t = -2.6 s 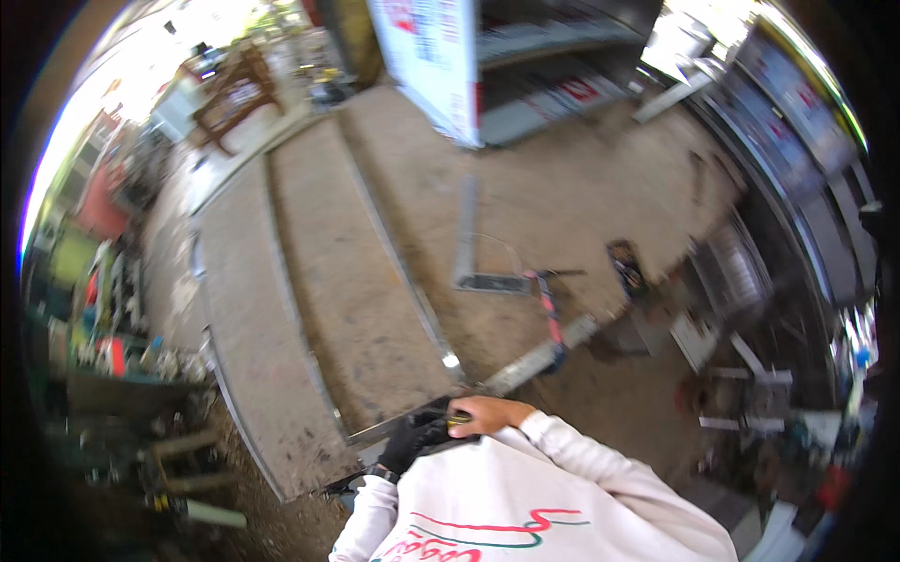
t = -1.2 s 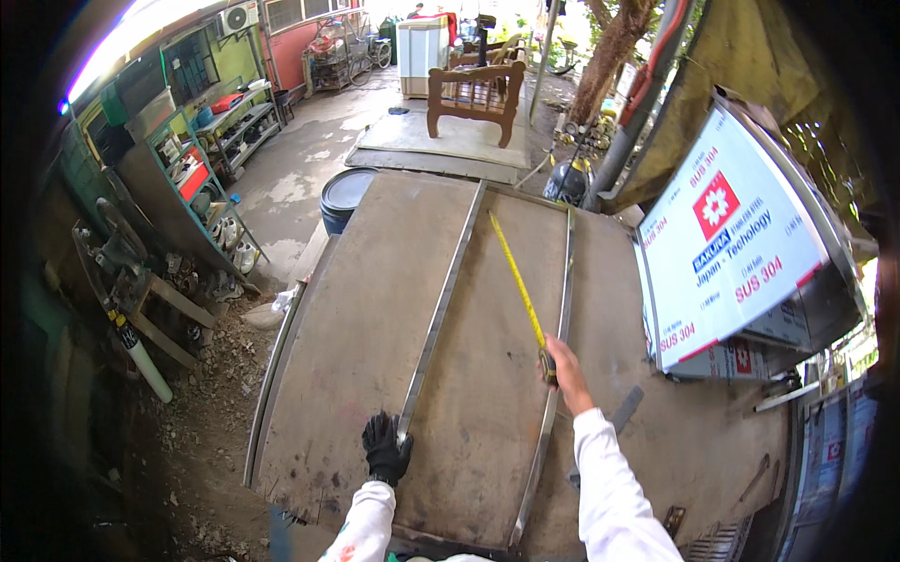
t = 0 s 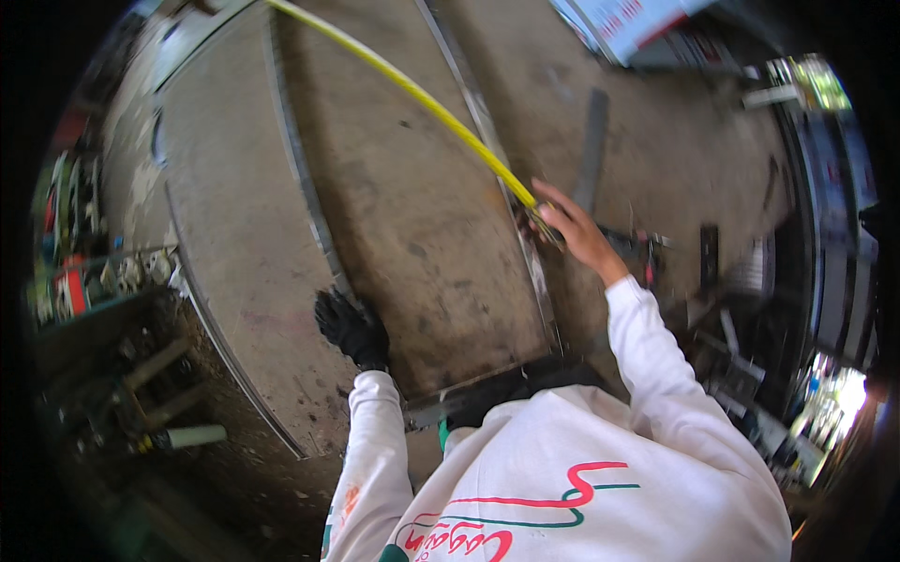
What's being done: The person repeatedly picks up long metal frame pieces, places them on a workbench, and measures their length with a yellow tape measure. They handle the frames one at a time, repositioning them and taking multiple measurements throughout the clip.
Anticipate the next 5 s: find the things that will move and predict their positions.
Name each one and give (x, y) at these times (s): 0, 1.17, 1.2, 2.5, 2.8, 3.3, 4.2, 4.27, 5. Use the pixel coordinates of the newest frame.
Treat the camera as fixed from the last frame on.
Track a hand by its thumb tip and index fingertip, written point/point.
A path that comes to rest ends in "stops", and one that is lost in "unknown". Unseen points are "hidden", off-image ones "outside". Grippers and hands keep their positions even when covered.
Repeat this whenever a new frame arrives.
yellow and black tape measure: (550, 229) (584, 391) (584, 391) (586, 388) (581, 388) (547, 436) (529, 448) (529, 448) (517, 457)
left hand: (360, 300)/(332, 290) (339, 278)/(302, 271) (339, 277)/(302, 270) (343, 277)/(306, 271) (353, 281)/(317, 272) (398, 303)/(380, 275) (409, 311)/(384, 275) (409, 311)/(384, 275) (401, 303)/(382, 273)
right hand: (543, 210)/(532, 194) (577, 395)/(583, 373) (577, 394)/(583, 373) (580, 392)/(584, 371) (576, 394)/(578, 375) (555, 433)/(546, 416) (535, 441)/(527, 426) (535, 441)/(526, 426) (519, 446)/(512, 428)

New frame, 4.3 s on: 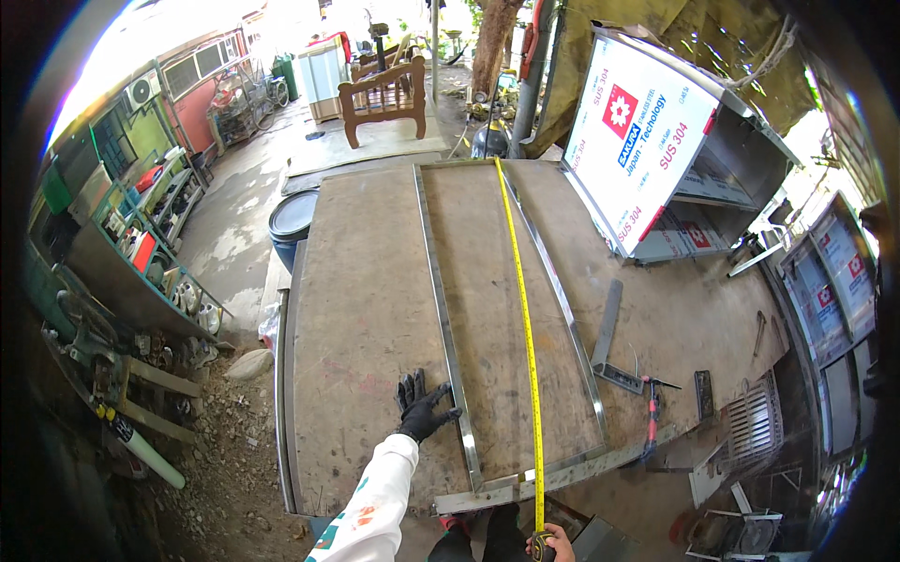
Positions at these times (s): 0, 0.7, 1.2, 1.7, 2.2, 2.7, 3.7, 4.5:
yellow and black tape measure: (541, 547) (527, 556) (462, 539) (470, 536) (471, 536) (472, 537) (564, 503) (655, 388)
right hand: (548, 537)/(541, 526) (533, 541)/(526, 530) (457, 534)/(470, 525) (459, 534)/(479, 525) (458, 534)/(480, 525) (462, 538)/(478, 527) (577, 485)/(573, 468) (632, 414)/(649, 389)

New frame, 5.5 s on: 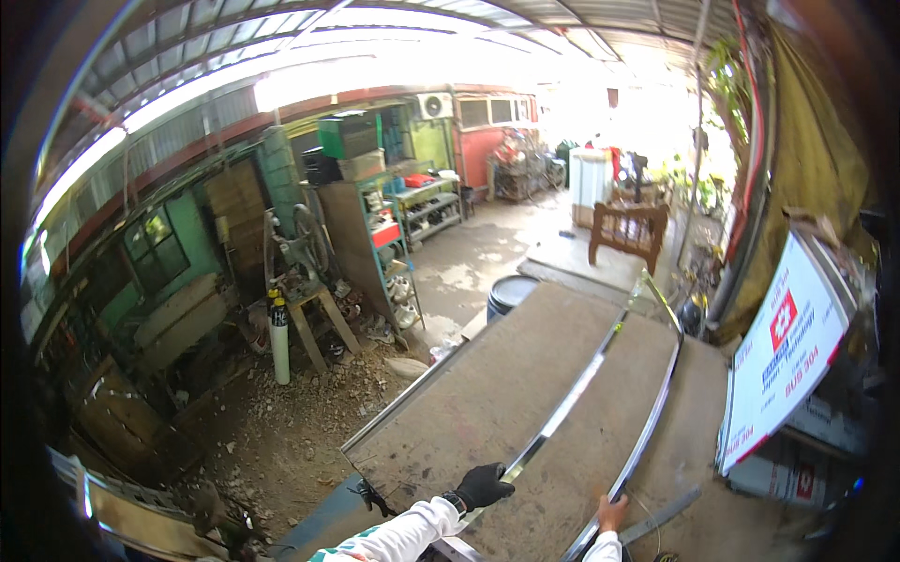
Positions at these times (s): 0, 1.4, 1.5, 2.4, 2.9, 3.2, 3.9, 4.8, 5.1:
long rectangular stainless steel frame: (607, 421) (216, 448) (211, 445) (107, 445) (108, 453) stops
left hand: (510, 490)/(502, 478) (199, 494)/(192, 479) (185, 480)/(179, 468) (76, 464)/(82, 468) (84, 483)/(90, 489) (90, 489)/(96, 495) unknown
right hand: (601, 498)/(621, 496) (302, 351)/(306, 368) (297, 343)/(301, 351) (103, 388)/(108, 388) (98, 413)/(104, 413) (103, 422)/(108, 422) (81, 399)/(86, 399) (82, 397)/(86, 399) (104, 421)/(110, 422)

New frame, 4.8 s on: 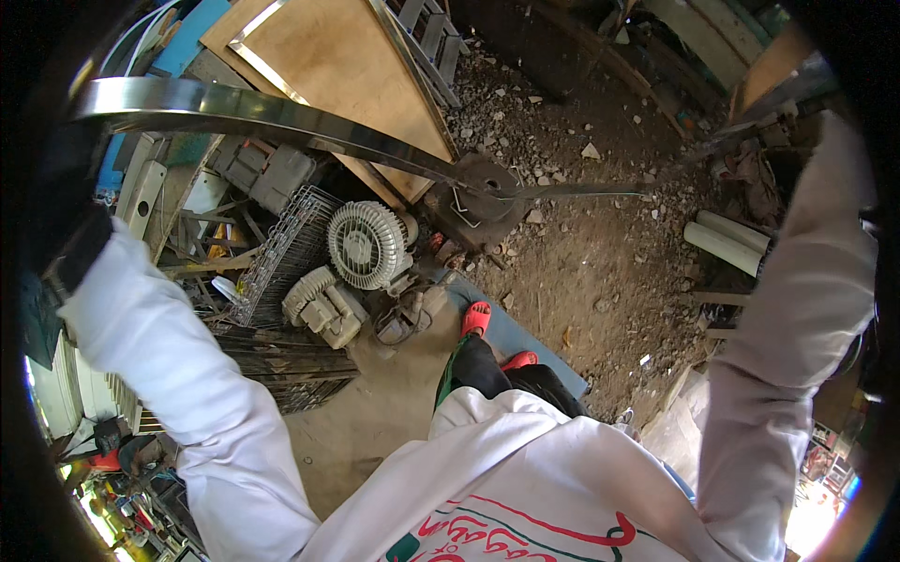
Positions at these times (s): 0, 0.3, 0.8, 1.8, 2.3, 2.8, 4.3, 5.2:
long rectangular stainless steel frame: (506, 133) (477, 121) (689, 374) outside outside outside outside outside
right hand: outside/(720, 4) (619, 70)/(630, 104) (826, 490)/(807, 490) outside outside outside outside outside

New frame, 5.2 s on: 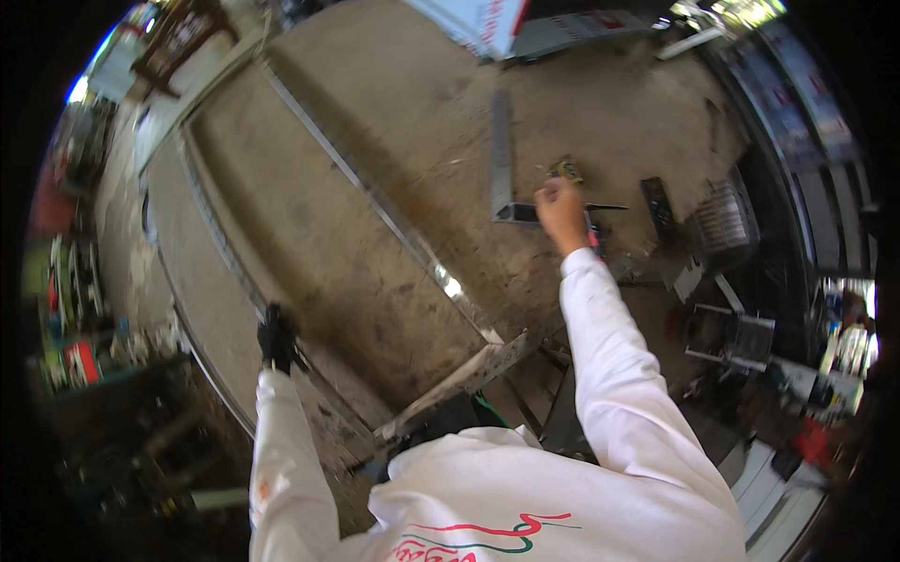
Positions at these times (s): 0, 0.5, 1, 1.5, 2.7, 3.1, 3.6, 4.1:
yellow and black tape measure: (568, 173) (573, 166) (440, 428) (456, 429) (245, 149) (240, 143) (451, 314) (525, 368)
long rectangular stainless steel frame: (302, 225) (328, 252) (300, 216) stops
left hand: (276, 305)/(280, 310) (260, 297)/(253, 296) (424, 427)/(430, 409) (363, 405)/(367, 404) (318, 341)/(292, 338) (317, 339)/(290, 335) (302, 338)/(277, 333) (285, 329)/(260, 327)
right hand: (535, 191)/(545, 185) (559, 167)/(574, 161) (437, 437)/(425, 400) (457, 435)/(452, 403) (236, 158)/(254, 140) (230, 153)/(247, 134) (447, 314)/(439, 290) (518, 383)/(512, 351)

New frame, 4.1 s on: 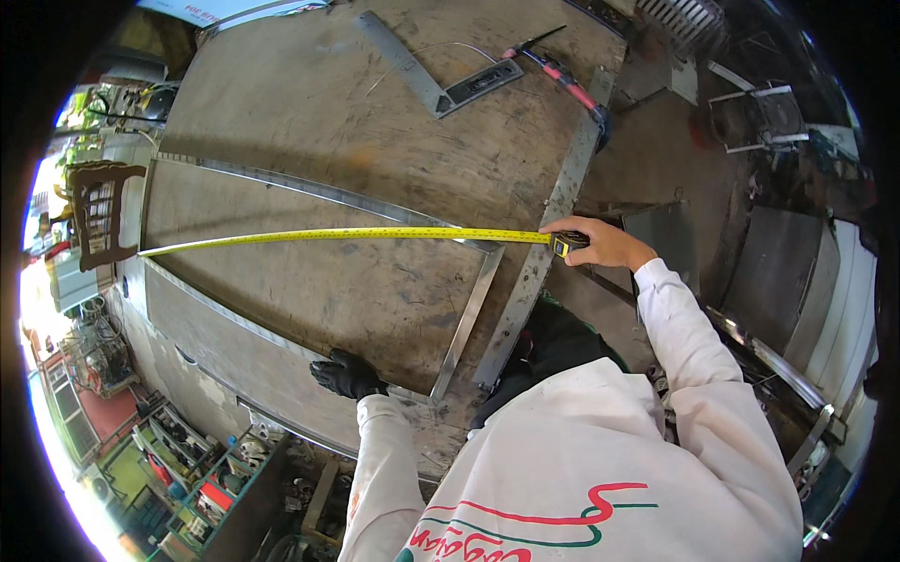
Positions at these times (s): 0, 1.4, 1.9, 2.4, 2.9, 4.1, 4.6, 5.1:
yellow and black tape measure: (568, 243) (567, 250) (571, 291) (536, 397) (537, 393) (543, 384) (550, 379) (534, 363)
left hand: (332, 350)/(312, 364) (334, 350)/(314, 363) (351, 333)/(328, 346) (402, 341)/(374, 318) (408, 343)/(372, 319) (405, 347)/(368, 323) unknown
right hand: (572, 263)/(546, 233) (570, 270)/(547, 239) (562, 297)/(553, 283) (532, 401)/(515, 375) (527, 390)/(512, 367) (534, 386)/(517, 355) (541, 382)/(525, 352) (525, 376)/(527, 348)

